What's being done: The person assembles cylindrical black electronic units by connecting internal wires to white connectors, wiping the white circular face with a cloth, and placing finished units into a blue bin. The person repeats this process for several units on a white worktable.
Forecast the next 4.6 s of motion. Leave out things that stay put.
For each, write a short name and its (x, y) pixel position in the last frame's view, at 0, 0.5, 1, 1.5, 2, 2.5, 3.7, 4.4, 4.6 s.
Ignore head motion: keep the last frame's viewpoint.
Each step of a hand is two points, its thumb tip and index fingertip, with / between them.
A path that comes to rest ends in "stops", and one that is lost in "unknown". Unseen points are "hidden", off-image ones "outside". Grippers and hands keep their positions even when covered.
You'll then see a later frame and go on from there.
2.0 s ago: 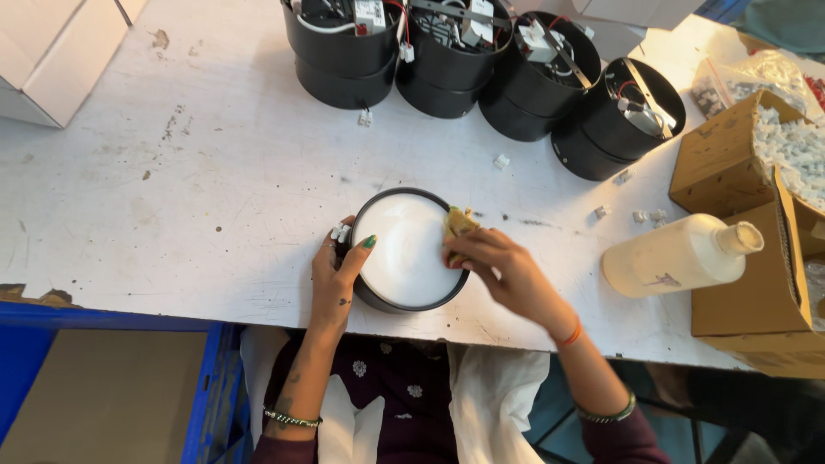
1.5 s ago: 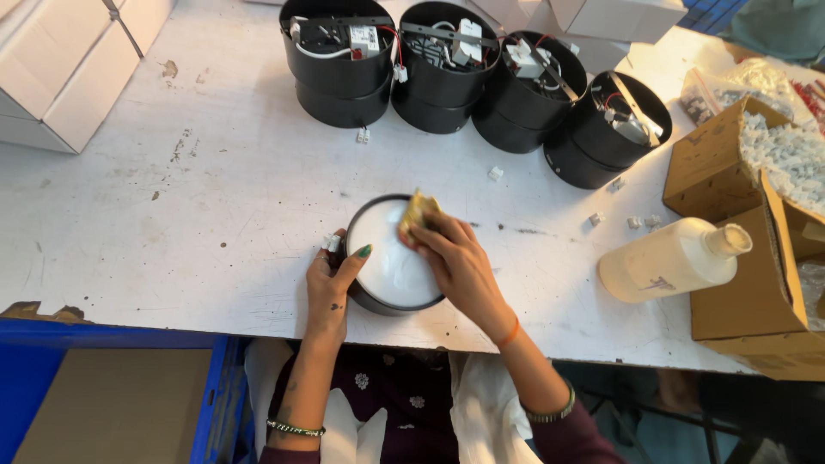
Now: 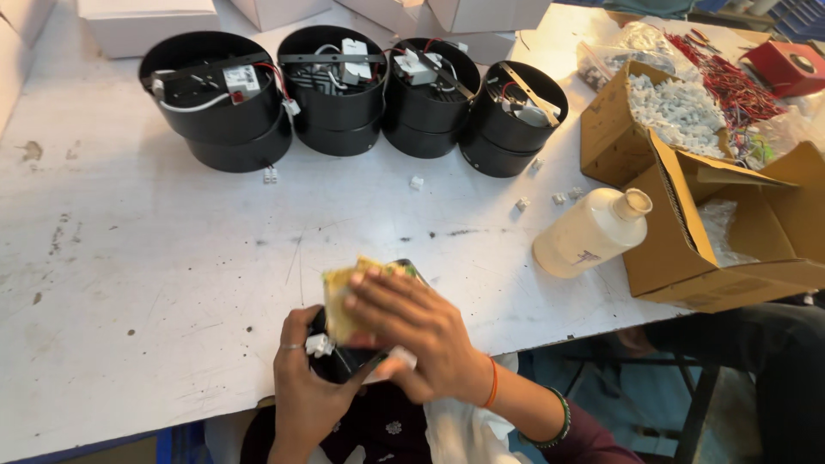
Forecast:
black cylindrical light with white face: (365, 325) (355, 332) (375, 304) (361, 320) (318, 298) (326, 302) (331, 301) (330, 298) (317, 293)
yellow patterned cloth: (358, 299) (410, 330) (347, 304) (417, 323) (411, 346) (348, 259) (384, 296) (371, 359) (438, 280)
left hand: (378, 355)/(332, 312) (362, 371)/(303, 342) (387, 362)/(331, 317) (373, 371)/(318, 343) (297, 334)/(273, 311) (295, 322)/(283, 304) (292, 322)/(287, 307) (292, 321)/(283, 306) (296, 312)/(266, 295)
right hand: (376, 370)/(358, 292) (440, 285)/(396, 276) (352, 385)/(336, 313) (448, 273)/(391, 292) (438, 325)/(408, 326) (320, 336)/(339, 256) (388, 353)/(375, 319) (399, 359)/(368, 345) (461, 268)/(448, 261)

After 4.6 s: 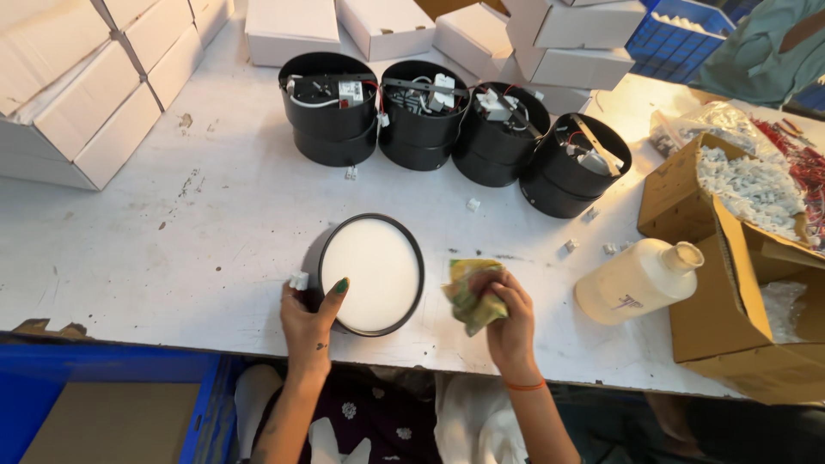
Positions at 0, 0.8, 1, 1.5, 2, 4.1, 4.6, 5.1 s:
black cylindrical light with white face: (366, 275) (354, 241) (357, 243) (367, 138) (371, 62) hidden hidden (373, 70)
yellow patterned cloth: (474, 294) (490, 298) (488, 298) (482, 298) (478, 298) hidden hidden (513, 282)
left hand: (346, 283)/(324, 267) (373, 287)/(377, 255) (368, 281)/(382, 262) (377, 184)/(383, 142) (392, 122)/(397, 65) outside outside outside

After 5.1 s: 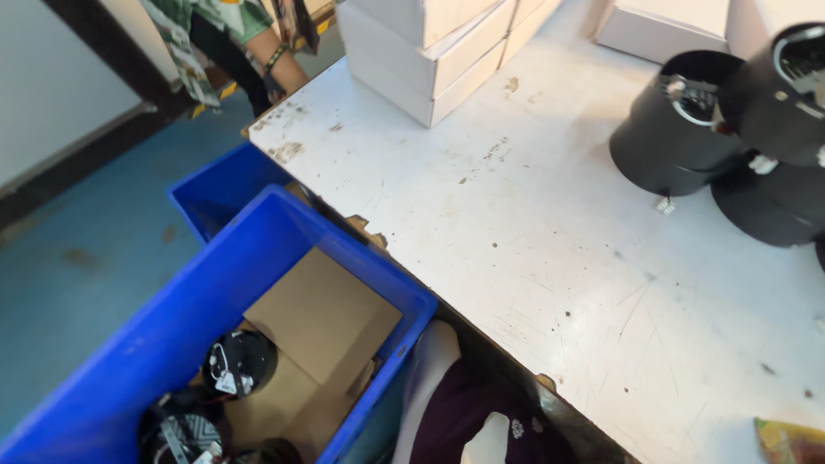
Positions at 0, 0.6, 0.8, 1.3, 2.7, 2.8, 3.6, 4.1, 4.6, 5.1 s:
black cylindrical light with white face: (264, 454) (240, 382) (300, 336) (687, 407) (693, 409) (694, 411) (666, 392) (728, 404) (690, 399) (690, 393)
yellow patterned cloth: (789, 442) (749, 446) (754, 449) (760, 453) (699, 391) (770, 404) outside outside outside (703, 449)
left hand: (227, 419)/(185, 445) (240, 347)/(215, 328) (310, 324)/(308, 292) (694, 416)/(704, 393) (683, 284)/(694, 288) (698, 300)/(706, 302) (688, 376)/(665, 372) (746, 370)/(709, 377) (677, 324)/(683, 362) (676, 331)/(699, 347)
right hand: (797, 436)/(788, 434) (785, 454)/(778, 441) (792, 459)/(789, 441) outside/(793, 448) (674, 435)/(662, 394) (760, 442)/(751, 399) outside outside outside outside/(660, 449)

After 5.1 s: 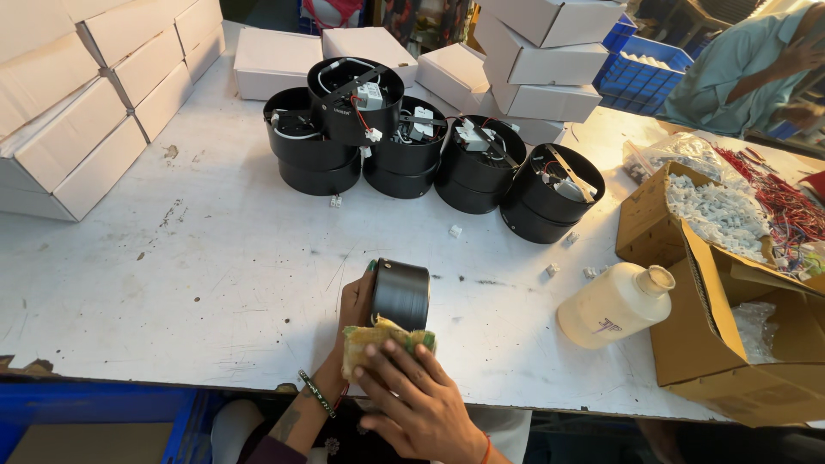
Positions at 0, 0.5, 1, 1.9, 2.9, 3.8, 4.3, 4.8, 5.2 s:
black cylindrical light with white face: (397, 317) (388, 349) (386, 365) (376, 370) (359, 339) (366, 343) (367, 349) stops
yellow patterned cloth: (384, 348) (382, 275) (375, 276) (392, 297) (396, 314) (386, 317) (380, 328) (399, 307) (361, 303)
left hand: (373, 280)/(393, 282) (368, 292)/(378, 316) (364, 310)/(369, 338) (346, 325)/(342, 352) (350, 316)/(366, 307) (357, 320)/(382, 299) (369, 332)/(390, 321) (370, 329)/(383, 306) (372, 329)/(389, 312)
right hand: (364, 416)/(361, 368) (409, 317)/(390, 279) (425, 309)/(389, 287) (437, 286)/(394, 300) (379, 375)/(402, 311) (392, 316)/(403, 305) (357, 385)/(349, 346) (393, 320)/(398, 294) (358, 353)/(319, 323)

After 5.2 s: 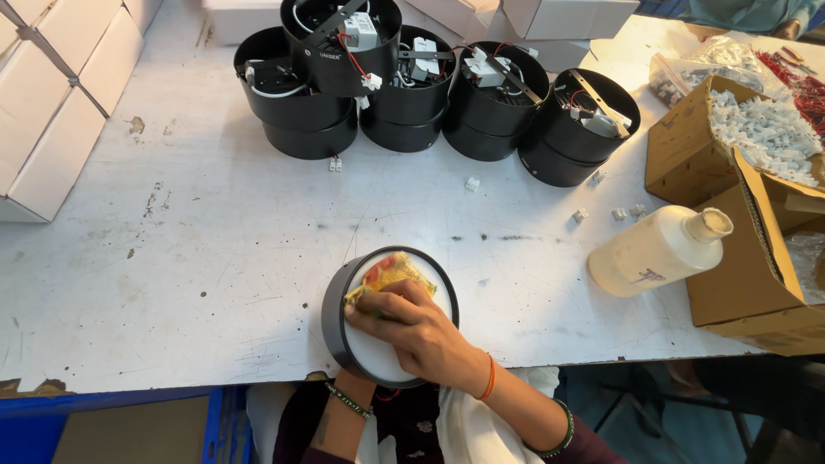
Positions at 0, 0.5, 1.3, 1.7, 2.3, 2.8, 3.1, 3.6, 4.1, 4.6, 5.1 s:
yellow patterned cloth: (388, 281) (398, 249) (407, 335) (432, 266) (426, 266) (462, 305) (389, 264) (455, 270) (442, 338) (471, 265) (404, 404)
left hand: (396, 297)/(410, 275) (407, 298)/(409, 269) (398, 302)/(402, 282) (389, 295)/(396, 276) (390, 294)/(396, 278) (394, 303)/(397, 289) (395, 290)/(402, 274) (396, 294)/(398, 282) (400, 302)/(407, 285) (373, 294)/(386, 292) (379, 300)/(395, 310)
right hand: (391, 333)/(346, 309) (410, 297)/(384, 250) (433, 377)/(382, 383) (441, 306)/(407, 274) (433, 302)/(399, 278) (467, 342)/(428, 326) (407, 305)/(365, 292) (464, 301)/(428, 294) (448, 367)/(419, 386) (475, 300)/(439, 279) (434, 427)/(401, 393)

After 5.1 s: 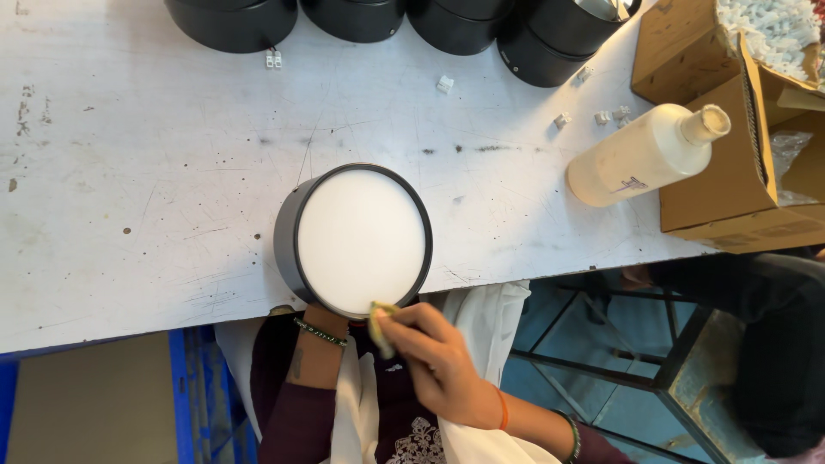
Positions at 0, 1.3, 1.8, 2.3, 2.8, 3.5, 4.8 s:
black cylindrical light with white face: (355, 241) (278, 181) (284, 187) (306, 187) (310, 179) stops
yellow patterned cloth: (382, 327) (497, 189) stops
small white wire connector: (561, 120) (561, 120) (551, 126) (469, 128) (418, 134) (417, 159) (405, 161)
left hand: (346, 222)/(365, 231) (269, 128)/(265, 134) (258, 139)/(264, 141) (409, 200)/(390, 182) (403, 184)/(394, 178) (386, 180)/(382, 178) (393, 184)/(387, 181)
right hand: (413, 345)/(377, 317) (518, 163)/(522, 127) (533, 151)/(535, 120) (456, 128)/(451, 113) (408, 141)/(400, 139) (406, 177)/(399, 172) (403, 139)/(387, 158)

